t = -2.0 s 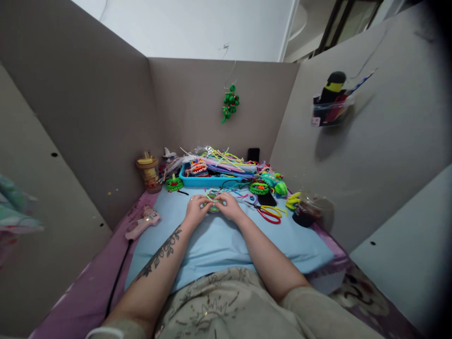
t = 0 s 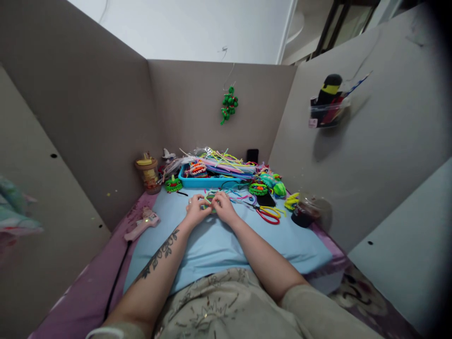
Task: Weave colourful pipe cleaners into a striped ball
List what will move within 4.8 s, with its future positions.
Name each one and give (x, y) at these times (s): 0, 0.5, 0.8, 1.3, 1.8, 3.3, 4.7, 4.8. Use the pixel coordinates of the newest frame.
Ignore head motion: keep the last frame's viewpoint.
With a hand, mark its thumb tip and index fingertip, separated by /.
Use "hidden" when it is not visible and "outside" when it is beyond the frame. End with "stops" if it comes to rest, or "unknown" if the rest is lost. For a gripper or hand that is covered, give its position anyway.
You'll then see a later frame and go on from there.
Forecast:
left hand: (211, 208)/(210, 206) (207, 203)/(207, 203) (205, 199)/(203, 200) (204, 196)/(205, 195) (202, 195)/(206, 195) (206, 197)/(204, 197) (207, 203)/(207, 205) (208, 203)/(207, 205)
right hand: (214, 202)/(212, 204) (222, 194)/(223, 188) (216, 199)/(217, 193) (212, 200)/(213, 191) (216, 196)/(217, 186) (215, 200)/(216, 200) (212, 203)/(209, 205) (212, 204)/(209, 205)

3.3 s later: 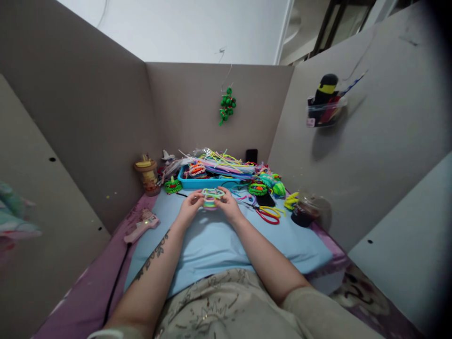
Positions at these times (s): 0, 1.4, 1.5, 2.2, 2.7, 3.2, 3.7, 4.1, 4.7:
striped pipe cleaner ball: (210, 199) (210, 206) (210, 206) (212, 206) (217, 208) (214, 207) stops
left hand: (205, 198)/(203, 198) (207, 204)/(206, 206) (207, 204)/(206, 206) (204, 200)/(205, 198) (211, 206)/(210, 205) (210, 206)/(210, 202) (209, 205)/(208, 208) stops
right hand: (214, 201)/(215, 201) (211, 204)/(208, 206) (211, 205)/(208, 206) (215, 200)/(215, 202) (221, 201)/(217, 200) (216, 201)/(214, 201) (213, 204)/(210, 206) stops

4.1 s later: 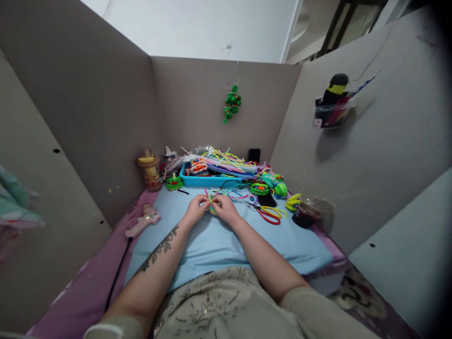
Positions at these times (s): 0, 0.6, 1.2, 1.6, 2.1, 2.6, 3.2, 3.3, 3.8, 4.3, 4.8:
left hand: (209, 202)/(209, 205) (209, 203)/(209, 204) (207, 195)/(207, 194) (211, 199)/(214, 201) (209, 201)/(209, 203) (210, 201)/(210, 199) (210, 200)/(210, 202) (211, 201)/(211, 202) (207, 198)/(207, 195) (210, 203)/(209, 200) (211, 203)/(209, 202)
right hand: (213, 203)/(211, 204) (214, 204)/(211, 207) (222, 196)/(221, 197) (233, 190)/(231, 190) (225, 196)/(221, 191) (218, 197)/(215, 199) (214, 200)/(211, 201) (216, 200)/(212, 201) (225, 193)/(222, 193) (220, 201)/(215, 198) (216, 202)/(215, 203)

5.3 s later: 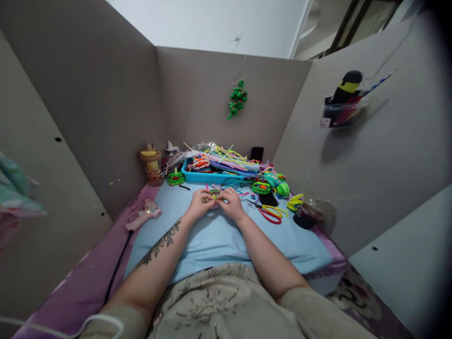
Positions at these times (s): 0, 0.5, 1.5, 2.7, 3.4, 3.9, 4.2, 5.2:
mint green pipe cleaner: hidden (230, 191) hidden hidden (227, 215) stops
left hand: (216, 202)/(214, 202) (208, 196)/(208, 196) (212, 201)/(212, 201) (211, 202)/(213, 202) (210, 203)/(212, 199) (208, 204)/(211, 198) (206, 203)/(210, 198) (205, 202)/(210, 198)
right hand: (217, 198)/(217, 201) (236, 188)/(233, 187) (218, 197)/(215, 198) (214, 200)/(213, 202) (221, 195)/(218, 194) (214, 201)/(211, 200) (213, 202)/(212, 201) (217, 203)/(214, 195)

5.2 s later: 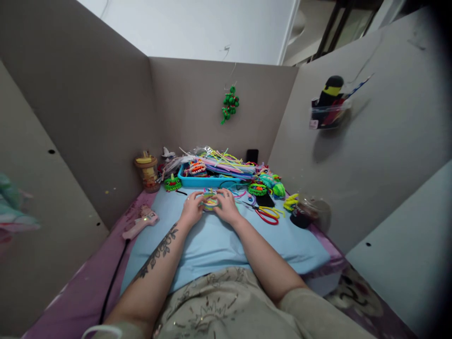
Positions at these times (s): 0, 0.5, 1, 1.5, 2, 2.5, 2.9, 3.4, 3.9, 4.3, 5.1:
striped pipe cleaner ball: (210, 201) (211, 202) (210, 200) (209, 201) (203, 194) (202, 195) (205, 198) (207, 198) (207, 201) stops
mint green pipe cleaner: (225, 218) (225, 218) (225, 218) (225, 218) (229, 221) (233, 174) (235, 194) stops
right hand: (215, 207)/(211, 199) (215, 203)/(213, 204) (217, 202)/(215, 199) (215, 203)/(213, 202) (230, 223)/(229, 222) (236, 188)/(235, 190) (209, 203)/(208, 203) stops

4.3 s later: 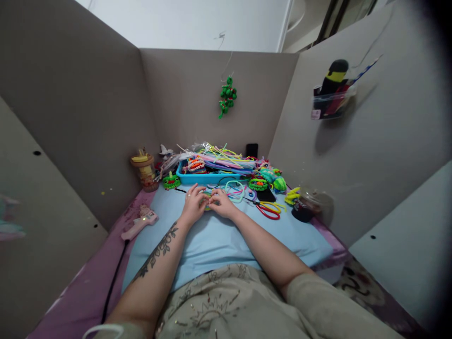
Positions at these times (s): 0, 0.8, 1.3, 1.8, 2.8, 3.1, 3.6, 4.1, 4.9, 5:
left hand: (206, 201)/(209, 200) (205, 199)/(208, 195) (213, 209)/(213, 205) (214, 210)/(216, 204) (213, 204)/(214, 204) (213, 206)/(214, 206) (214, 205)/(214, 205) (209, 204)/(209, 203) stops
right hand: (208, 205)/(209, 205) (209, 203)/(209, 204) (207, 202)/(209, 203) (209, 202)/(211, 202) (212, 195)/(211, 195) (213, 200)/(211, 200) (214, 196)/(212, 198) (213, 202)/(208, 201) (213, 204)/(212, 204) (213, 205)/(211, 204)

